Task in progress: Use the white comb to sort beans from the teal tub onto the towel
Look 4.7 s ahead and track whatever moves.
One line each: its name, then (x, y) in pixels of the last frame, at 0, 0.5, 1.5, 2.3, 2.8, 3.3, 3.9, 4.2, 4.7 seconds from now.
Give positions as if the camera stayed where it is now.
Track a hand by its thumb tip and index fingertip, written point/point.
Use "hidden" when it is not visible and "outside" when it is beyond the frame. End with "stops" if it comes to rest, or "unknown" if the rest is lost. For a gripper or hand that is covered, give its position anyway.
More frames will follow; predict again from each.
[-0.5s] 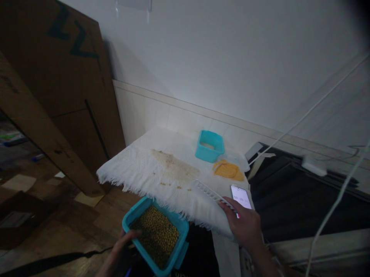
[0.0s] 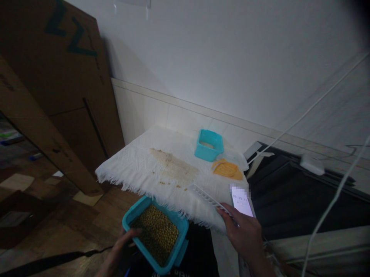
teal tub of beans: (156, 233) (157, 232) hidden (156, 226) (156, 226) (155, 225) (154, 224) (150, 222) (148, 220)
white plastic comb: (209, 200) (203, 200) (199, 203) (191, 200) (194, 201) (194, 207) (188, 196) (178, 191) (175, 197)
right hand: (222, 210)/(216, 207) (213, 208)/(206, 207) (214, 216)/(204, 214) (203, 211)/(197, 207) (204, 214)/(197, 212) (205, 220)/(197, 218) (197, 205)/(191, 203) (186, 198)/(183, 195) (184, 209)/(179, 207)

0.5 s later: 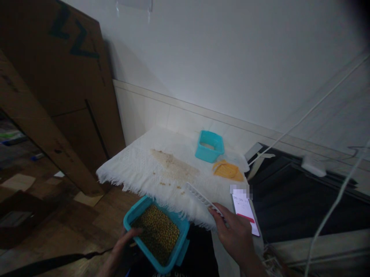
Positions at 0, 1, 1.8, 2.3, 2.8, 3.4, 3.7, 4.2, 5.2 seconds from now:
teal tub of beans: (157, 233) hidden (156, 227) (157, 227) (156, 226) (154, 225) (150, 223) (149, 220) (144, 218)
white plastic comb: (203, 201) (200, 204) (191, 200) (194, 202) (194, 208) (189, 197) (179, 192) (175, 198) (173, 189)
right hand: (214, 209)/(207, 208) (215, 217)/(205, 215) (204, 212)/(198, 208) (205, 215)/(197, 213) (205, 221)/(198, 219) (197, 206)/(192, 204) (187, 199)/(183, 196) (185, 210)/(179, 208) (180, 197)/(178, 195)

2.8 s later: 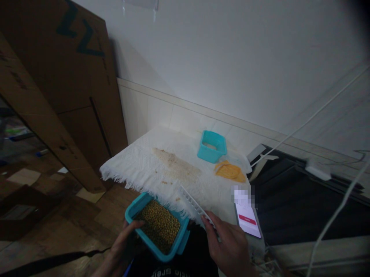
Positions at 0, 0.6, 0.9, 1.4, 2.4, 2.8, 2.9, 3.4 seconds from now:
teal tub of beans: (157, 224) (156, 223) (152, 221) (150, 218) (146, 215) stops
white plastic comb: (197, 207) (191, 196) (181, 191) (178, 197) (175, 188) (172, 188) (171, 188) (165, 192)
right hand: (208, 221)/(200, 219) (200, 206)/(194, 203) (189, 198)/(186, 195) (187, 209)/(182, 207) (183, 196)/(180, 194) (180, 195)/(178, 193) (179, 194)/(176, 192) (173, 198)/(171, 196)

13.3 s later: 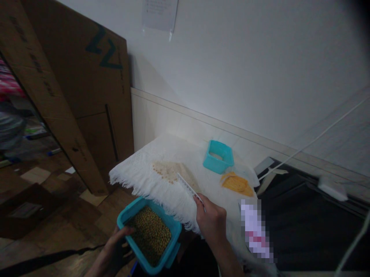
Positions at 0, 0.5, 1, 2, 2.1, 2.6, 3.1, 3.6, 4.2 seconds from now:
teal tub of beans: (150, 234) (150, 233) (151, 232) (149, 226) stops
white plastic comb: (190, 188) (187, 190) (185, 194) (177, 196) (176, 196) (167, 202) (178, 180) (175, 181) (173, 184)
right hand: (198, 197)/(193, 195) (197, 197)/(191, 196) (194, 200)/(188, 200) (188, 201)/(182, 202) (187, 202)/(181, 202) (179, 208)/(172, 209) (186, 184)/(181, 185) (185, 184)/(180, 186) (181, 186)/(177, 189)

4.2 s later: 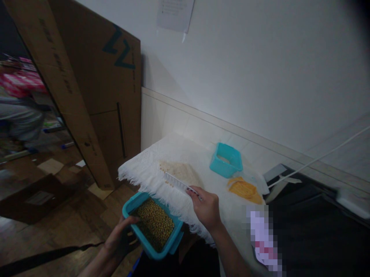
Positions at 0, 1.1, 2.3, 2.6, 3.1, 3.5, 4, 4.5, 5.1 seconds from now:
teal tub of beans: (153, 224) hidden (142, 214) (141, 214) (142, 213) (140, 212) (139, 209) stops
white plastic comb: (180, 185) (175, 193) (176, 175) (177, 175) (173, 176) (171, 176) (166, 176) (161, 176) (175, 174)
right hand: (189, 188)/(184, 190) (184, 196)/(178, 197) (183, 178)/(179, 178) (184, 179)/(180, 180) (179, 180)/(175, 181) (177, 180)/(173, 180) (171, 178)/(169, 182) (165, 179)/(162, 182) (180, 176)/(176, 181)

